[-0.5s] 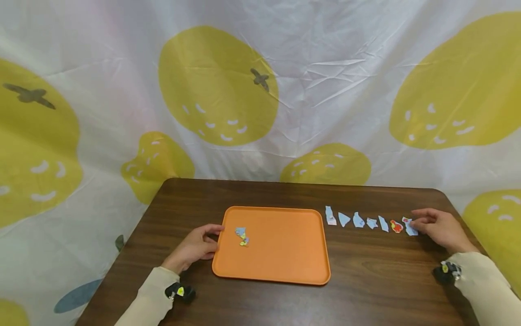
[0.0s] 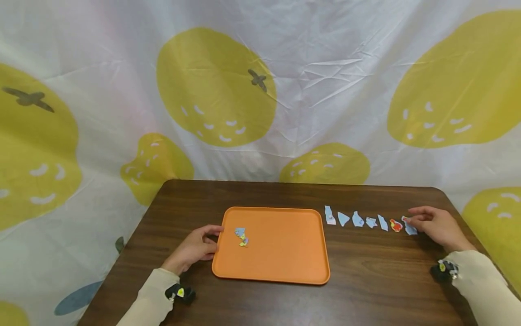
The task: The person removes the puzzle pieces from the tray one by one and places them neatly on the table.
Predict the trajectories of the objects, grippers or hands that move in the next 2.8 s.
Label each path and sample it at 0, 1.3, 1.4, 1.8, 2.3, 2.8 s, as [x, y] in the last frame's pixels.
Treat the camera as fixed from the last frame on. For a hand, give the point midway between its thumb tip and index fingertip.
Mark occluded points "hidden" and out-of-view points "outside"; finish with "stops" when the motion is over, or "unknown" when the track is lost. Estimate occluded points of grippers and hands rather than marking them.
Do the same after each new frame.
right hand: [401, 213] [360, 201] [357, 201] [339, 199] [319, 197] [295, 197]

